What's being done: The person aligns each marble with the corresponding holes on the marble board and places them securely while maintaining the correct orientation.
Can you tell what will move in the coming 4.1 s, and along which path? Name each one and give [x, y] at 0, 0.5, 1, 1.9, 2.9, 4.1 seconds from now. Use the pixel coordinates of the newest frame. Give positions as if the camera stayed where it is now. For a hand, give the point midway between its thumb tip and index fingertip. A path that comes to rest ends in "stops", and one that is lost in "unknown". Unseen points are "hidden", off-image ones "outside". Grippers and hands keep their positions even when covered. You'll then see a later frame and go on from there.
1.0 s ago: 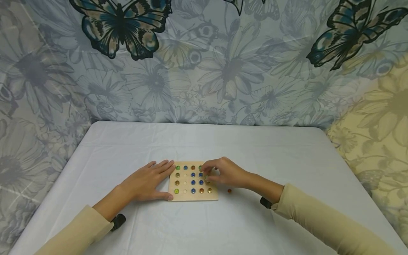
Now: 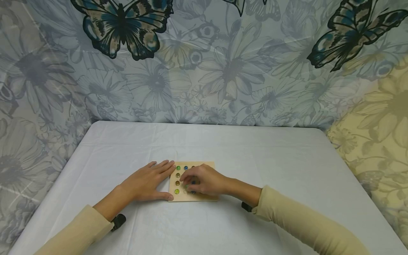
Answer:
blue glass marble: [228, 182] [228, 182] [228, 182] [228, 182] [226, 181] [215, 177]
right hand: [188, 187] [187, 189] [187, 188] [223, 173] [230, 182] [218, 177]

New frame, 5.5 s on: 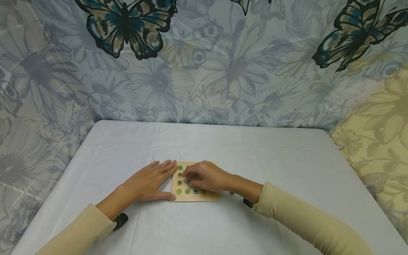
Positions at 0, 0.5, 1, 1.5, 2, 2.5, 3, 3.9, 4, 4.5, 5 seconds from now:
red-amber glass marble: [232, 193] [232, 193] [232, 193] [232, 193] [232, 193] [233, 192] [232, 192] [220, 183] [218, 181] [207, 178] [197, 175]
right hand: [191, 182] [188, 182] [199, 176] [222, 177] [233, 190] [236, 193] [235, 192] [224, 183] [222, 182] [210, 178] [200, 176]

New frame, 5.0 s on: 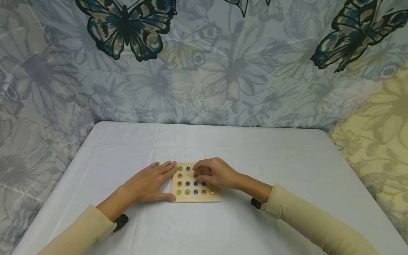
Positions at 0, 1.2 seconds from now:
red-amber glass marble: [196, 176] [187, 175]
right hand: [199, 176] [191, 173]

